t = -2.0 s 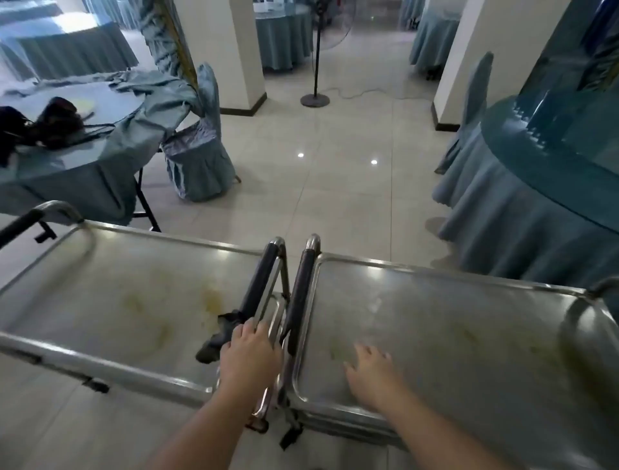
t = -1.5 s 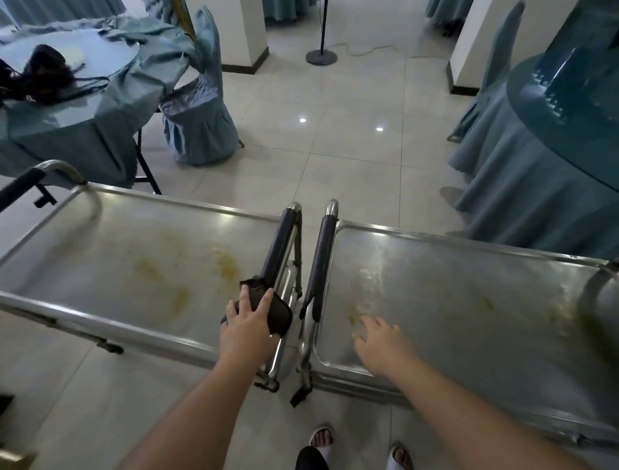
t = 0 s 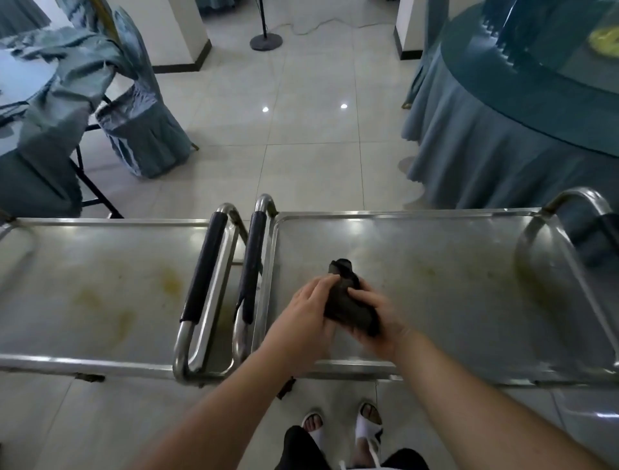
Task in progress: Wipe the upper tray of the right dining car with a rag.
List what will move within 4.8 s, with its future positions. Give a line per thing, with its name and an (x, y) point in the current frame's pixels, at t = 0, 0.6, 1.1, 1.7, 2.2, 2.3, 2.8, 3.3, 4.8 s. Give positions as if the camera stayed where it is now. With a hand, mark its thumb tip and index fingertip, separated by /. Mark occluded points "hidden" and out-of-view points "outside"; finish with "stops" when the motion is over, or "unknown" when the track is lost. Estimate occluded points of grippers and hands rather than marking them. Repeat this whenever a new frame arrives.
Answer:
dark cleaning rag: (349, 300) (311, 292) (271, 321) (287, 249) (295, 269) (299, 306) (314, 265) (319, 272) (375, 319)
left hand: (331, 315)/(337, 276) (260, 273)/(261, 260) (274, 246)/(271, 226) (271, 245)/(262, 225) (274, 245)/(264, 223) (276, 244)/(264, 223) (277, 246)/(265, 225) stops
right hand: (343, 293)/(335, 277) (314, 299)/(321, 271) (264, 362)/(265, 332) (278, 255)/(280, 239) (286, 279)/(287, 261) (289, 319)/(287, 297) (310, 273)/(305, 258) (312, 284)/(309, 264) (376, 330)/(361, 314)

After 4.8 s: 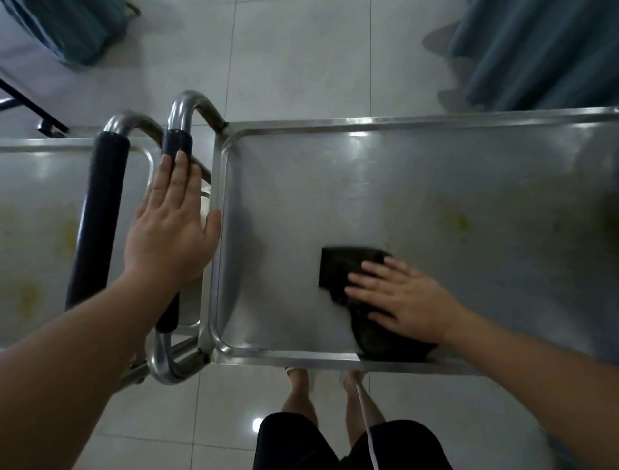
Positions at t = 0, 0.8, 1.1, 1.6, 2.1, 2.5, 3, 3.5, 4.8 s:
dark cleaning rag: (372, 302) (399, 320) (424, 259) (452, 187) (417, 313) (227, 308) (445, 316) (246, 276) (230, 228)
left hand: (215, 203)/(187, 160) (210, 201)/(186, 157) (211, 204)/(185, 160) (206, 200)/(183, 157) (200, 201)/(184, 157) (197, 203)/(184, 158) (198, 208)/(187, 161) (199, 208)/(188, 159) (199, 202)/(187, 158)
right hand: (373, 310)/(353, 286) (397, 330)/(382, 297) (418, 267)/(407, 237) (442, 190)/(450, 163) (407, 329)/(420, 295) (212, 337)/(214, 300) (435, 320)/(454, 291) (231, 290)/(242, 255) (204, 251)/(210, 208)

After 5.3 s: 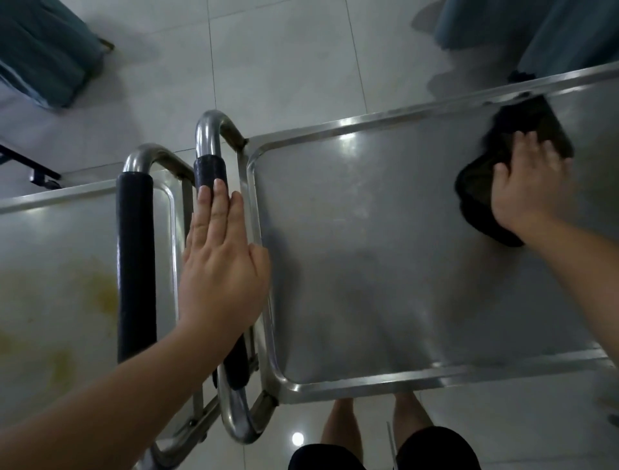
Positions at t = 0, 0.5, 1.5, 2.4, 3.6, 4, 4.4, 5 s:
dark cleaning rag: (511, 167) (262, 183) (335, 145) (516, 286) outside outside (553, 270) outside
left hand: (249, 239)/(227, 191) (253, 238)/(227, 189) (248, 242)/(226, 191) (254, 240)/(234, 189) (514, 257)/(491, 222) (466, 239)/(440, 206) (459, 242)/(432, 209) (463, 245)/(433, 211)
right hand: (496, 169)/(517, 143) (246, 209)/(244, 176) (321, 131)/(339, 107) (503, 287)/(519, 257) outside outside (537, 282)/(544, 244) outside

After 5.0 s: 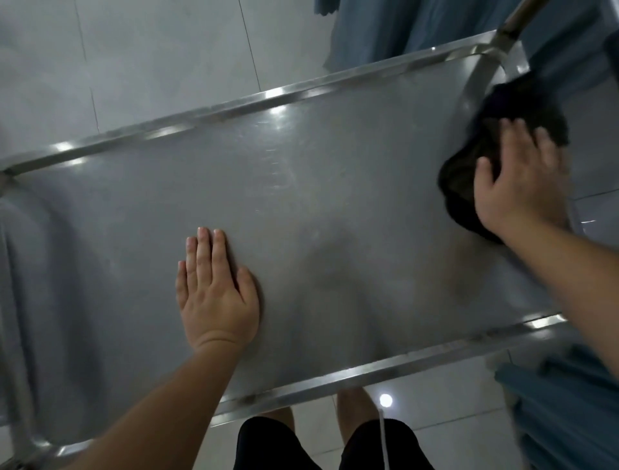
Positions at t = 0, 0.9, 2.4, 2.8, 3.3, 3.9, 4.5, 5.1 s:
dark cleaning rag: (501, 155) (423, 101) (540, 284) (455, 174) (431, 122) (397, 218) (358, 176) (291, 158)
right hand: (484, 161)/(508, 125) (407, 101)/(438, 67) (523, 297)/(564, 264) (436, 185)/(461, 148) (415, 129)/(439, 91) (382, 236)/(400, 195) (347, 191)/(362, 149) (276, 178)/(288, 136)

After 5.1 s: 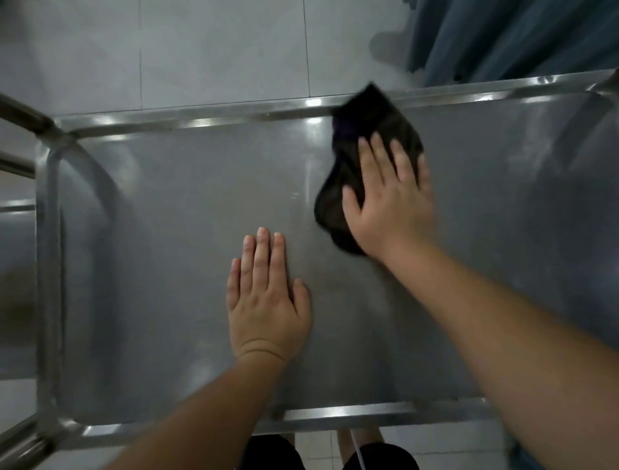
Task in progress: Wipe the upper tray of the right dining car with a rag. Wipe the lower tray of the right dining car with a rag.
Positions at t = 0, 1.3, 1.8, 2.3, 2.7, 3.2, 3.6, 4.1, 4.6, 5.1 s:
dark cleaning rag: (368, 170) (343, 208) (291, 340) (293, 417) outside outside outside outside outside (187, 362)
left hand: (292, 279)/(268, 237) (288, 277)/(268, 233) (251, 289)/(237, 245) (192, 451)/(203, 398) outside outside outside outside outside/(143, 449) (144, 376)/(132, 368)
right hand: (349, 188)/(367, 145) (320, 228)/(340, 182) (286, 357)/(275, 330) (301, 466)/(294, 447) outside outside outside outside outside/(206, 446) (182, 358)/(184, 335)

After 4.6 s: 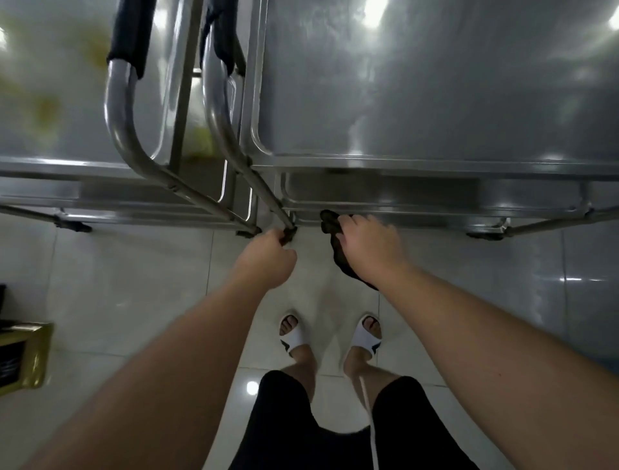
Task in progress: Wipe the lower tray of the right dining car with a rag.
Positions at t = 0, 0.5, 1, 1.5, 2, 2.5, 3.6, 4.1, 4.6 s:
dark cleaning rag: (340, 247) (305, 194) (286, 186) (351, 183) (393, 184) (294, 165) (291, 196) (405, 184) (287, 160)
left hand: (286, 250)/(280, 232) (274, 190)/(263, 185) (270, 182)/(272, 188) (270, 180)/(272, 189) (267, 178)/(269, 188) (268, 177)/(270, 191) (269, 179)/(271, 194) stops
right hand: (340, 233)/(343, 224) (305, 183)/(307, 168) (277, 193)/(267, 179) (350, 188)/(349, 172) (380, 180)/(396, 174) (292, 170)/(292, 161) (286, 199)/(279, 183) (400, 179)/(413, 168) (275, 159)/(278, 141)

